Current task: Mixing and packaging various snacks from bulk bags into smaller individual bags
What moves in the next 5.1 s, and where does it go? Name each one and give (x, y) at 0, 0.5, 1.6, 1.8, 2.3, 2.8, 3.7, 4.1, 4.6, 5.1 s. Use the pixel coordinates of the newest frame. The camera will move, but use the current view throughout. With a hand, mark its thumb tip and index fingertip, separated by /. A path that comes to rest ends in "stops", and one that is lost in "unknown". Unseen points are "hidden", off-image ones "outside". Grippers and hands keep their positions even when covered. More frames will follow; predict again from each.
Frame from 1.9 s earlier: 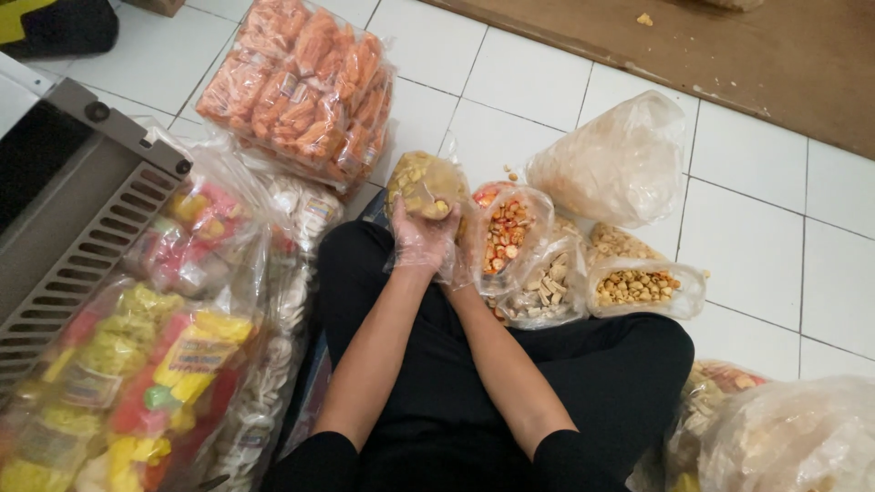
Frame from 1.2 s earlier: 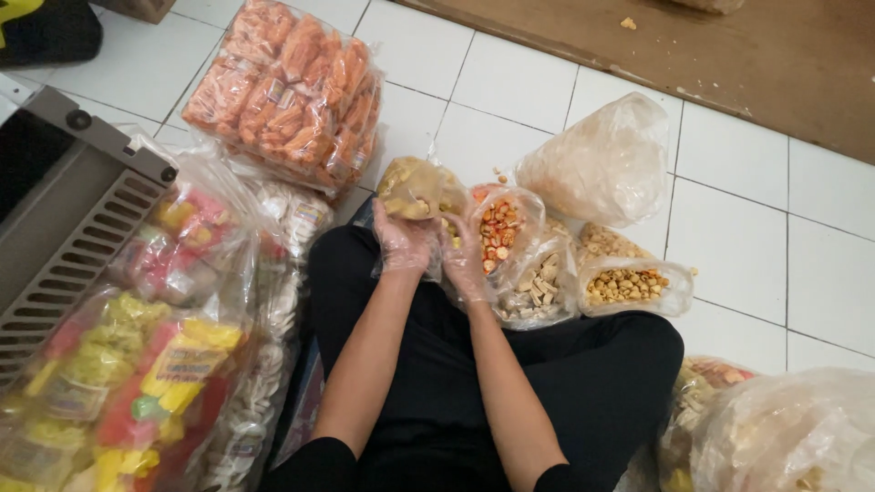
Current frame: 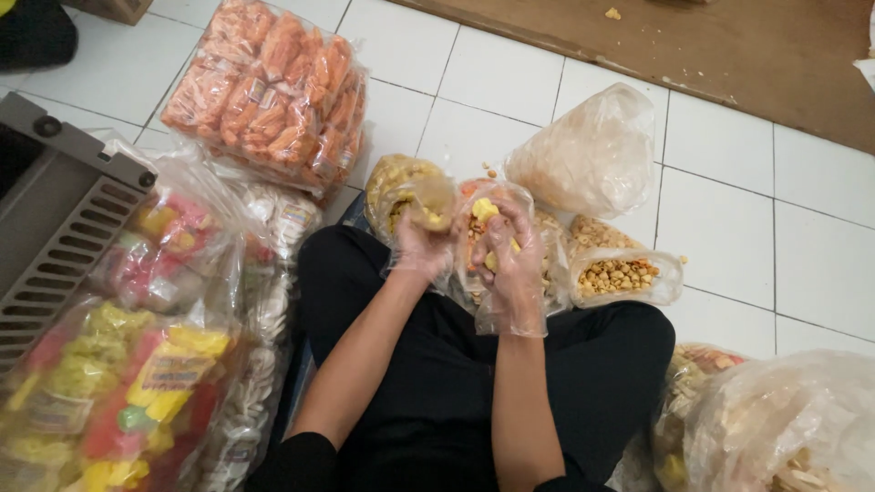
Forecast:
small clear bag of yellow snacks: (432, 205) (429, 203) (442, 211) (466, 223) (477, 224) (444, 205) (430, 191) (418, 194) (380, 189) (403, 194)
handful of yellow snack cubes: (488, 216) (500, 220) (514, 224) (530, 223) (540, 230) (523, 229) hidden hidden hidden hidden
left hand: (415, 201)/(440, 201) (400, 202)/(427, 195) (417, 205)/(448, 202) (443, 205)/(469, 212) (449, 211)/(476, 219) (417, 201)/(446, 201) (403, 200)/(436, 190) (397, 200)/(421, 195) (350, 198)/(378, 184) (374, 191)/(403, 185)
right hand: (494, 218)/(494, 202) (501, 221)/(500, 205) (523, 219)/(518, 208) (524, 217)/(528, 205) (528, 217)/(537, 194) (521, 239)/(514, 201) (513, 224)/(533, 199) (502, 222)/(514, 204) (421, 229)/(420, 222) (429, 233)/(430, 229)

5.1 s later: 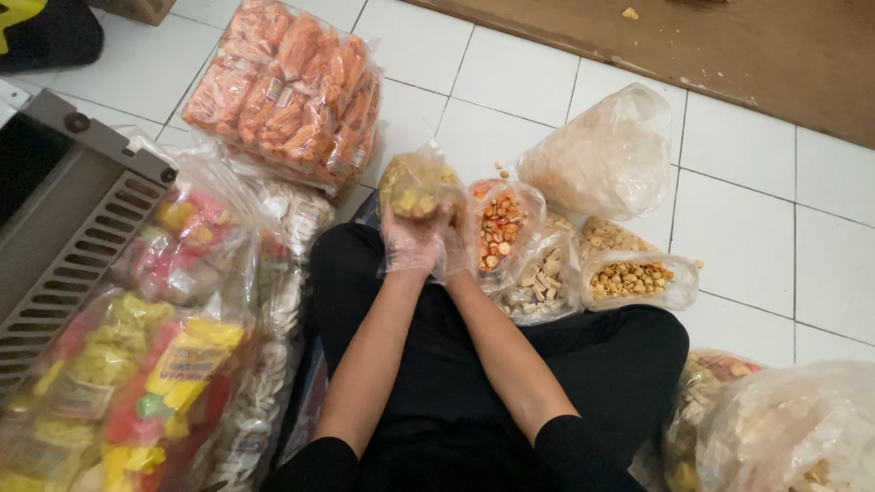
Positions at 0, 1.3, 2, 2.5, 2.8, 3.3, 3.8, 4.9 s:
small clear bag of yellow snacks: (416, 193) (416, 192) (439, 207) (436, 205) (438, 203) (437, 199) (454, 206) (449, 206)
handful of yellow snack cubes: hidden (462, 223) (486, 197) (472, 194) (479, 185) (494, 182) (493, 181) (518, 197)
left hand: (387, 190)/(415, 185) (391, 193)/(420, 189) (408, 195)/(439, 190) (411, 198)/(442, 191) (413, 202)/(443, 198) (415, 201)/(440, 194) (428, 198)/(455, 196) (421, 194)/(449, 193)
right hand: (441, 232)/(442, 228) (448, 214)/(450, 209) (468, 193)/(469, 184) (458, 192)/(453, 176) (470, 189)/(459, 156) (480, 182)/(497, 166) (472, 181)/(486, 155) (510, 202)/(508, 168)

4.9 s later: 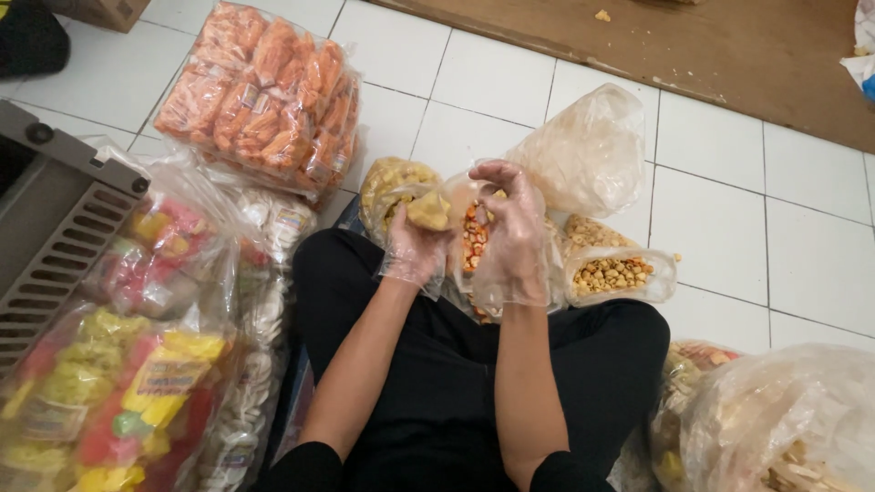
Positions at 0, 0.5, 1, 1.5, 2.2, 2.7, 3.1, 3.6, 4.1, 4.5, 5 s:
small clear bag of yellow snacks: (432, 208) (446, 213) (443, 211) (416, 194) (377, 196) (388, 192) (389, 193) (387, 194) (394, 196) (413, 204) (406, 199)
left hand: (403, 197)/(431, 195) (418, 200)/(443, 201) (420, 206)/(445, 204) (395, 202)/(422, 195) (350, 205)/(380, 192) (362, 199)/(388, 190) (364, 201)/(392, 194) (361, 202)/(389, 193) (368, 196)/(393, 190) (385, 194)/(413, 188) (387, 196)/(412, 193)
right hand: (490, 201)/(486, 167) (466, 196)/(474, 184) (472, 186)/(475, 176) (515, 175)/(528, 168) (406, 228)/(404, 221) (401, 231)/(401, 223) (398, 225)/(400, 219) (401, 221)/(408, 217) (456, 186)/(459, 178) (427, 181)/(427, 169) (436, 186)/(460, 167)

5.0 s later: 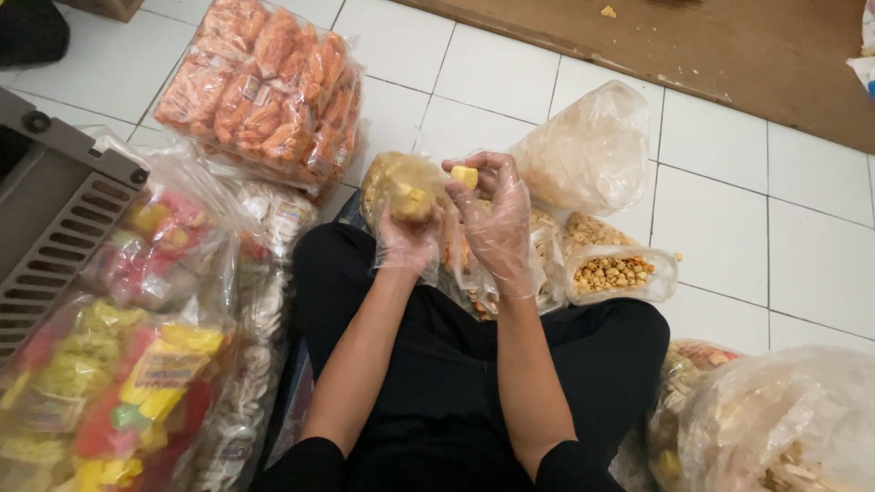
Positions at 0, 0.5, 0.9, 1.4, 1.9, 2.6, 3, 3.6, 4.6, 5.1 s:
small clear bag of yellow snacks: (412, 194) (425, 200) (399, 190) (422, 193) (434, 203) (423, 188) (440, 193) (479, 172) (455, 175) (453, 175)
handful of yellow snack cubes: (465, 178) (447, 186) (465, 184) (487, 180) hidden hidden hidden hidden hidden hidden
left hand: (392, 191)/(417, 188) (399, 195)/(430, 187) (385, 198)/(406, 188) (402, 197)/(427, 190) (415, 196)/(441, 191) (405, 196)/(429, 192) (415, 194)/(446, 189) (438, 193)/(451, 190) (409, 184)/(415, 175) (407, 184)/(412, 175)
right hand: (445, 180)/(470, 162) (430, 193)/(440, 169) (478, 164)/(477, 172) (479, 183)/(493, 164) (442, 194)/(463, 167) (476, 193)/(452, 158) (456, 199)/(459, 201) (512, 157)/(515, 163) (500, 166)/(503, 173) (490, 173)/(492, 180)

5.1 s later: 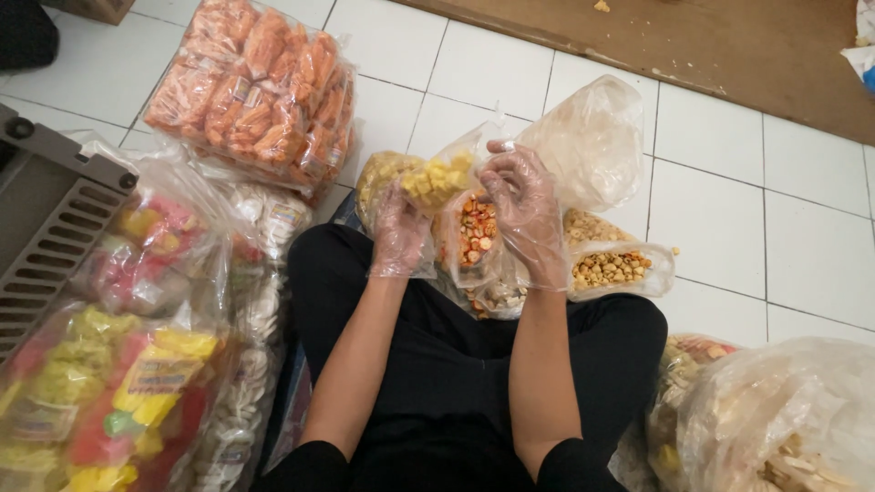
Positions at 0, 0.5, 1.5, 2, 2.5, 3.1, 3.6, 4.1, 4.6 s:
small clear bag of yellow snacks: (444, 174) (450, 169) (475, 176) (465, 182) (430, 187) (377, 190) (380, 190) (393, 192) (394, 192)
left hand: (400, 184)/(404, 174) (404, 184)/(409, 171) (432, 197)/(436, 200) (425, 188)/(442, 192) (403, 185)/(446, 195) (354, 185)/(379, 177) (358, 185)/(381, 177) (365, 186)/(391, 181) (363, 185)/(391, 181)
right hand: (480, 171)/(483, 178) (486, 167)/(487, 173) (517, 152)/(515, 159) (484, 168)/(487, 170) (446, 185)/(448, 183) (438, 192)/(429, 186) (387, 226)/(397, 189) (395, 222)/(412, 189) (399, 210)/(420, 183)

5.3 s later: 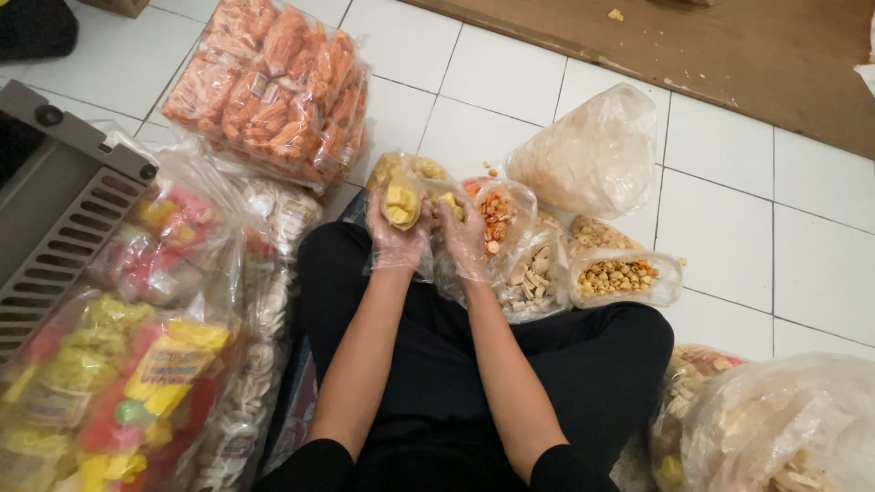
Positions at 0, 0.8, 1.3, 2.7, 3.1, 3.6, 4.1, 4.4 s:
small clear bag of yellow snacks: (401, 201) (414, 204) (419, 203) (438, 200) (435, 200) (438, 203) (433, 205) (423, 193)
handful of yellow snack cubes: (450, 205) (452, 205) (467, 190) (501, 180) (491, 175) (478, 172) hidden hidden
left hand: (377, 186)/(396, 180) (383, 189)/(413, 179) (385, 184)/(416, 178) (411, 190)/(438, 194) (416, 194)/(441, 195) (421, 188)/(447, 187) (413, 192)/(445, 192) (405, 192)/(433, 189)
right hand: (440, 200)/(446, 194) (423, 209)/(419, 170) (441, 186)/(435, 154) (477, 152)/(474, 152) (470, 167)/(465, 146) (465, 173)/(468, 152) (437, 191)/(446, 145) (461, 171)/(470, 136)

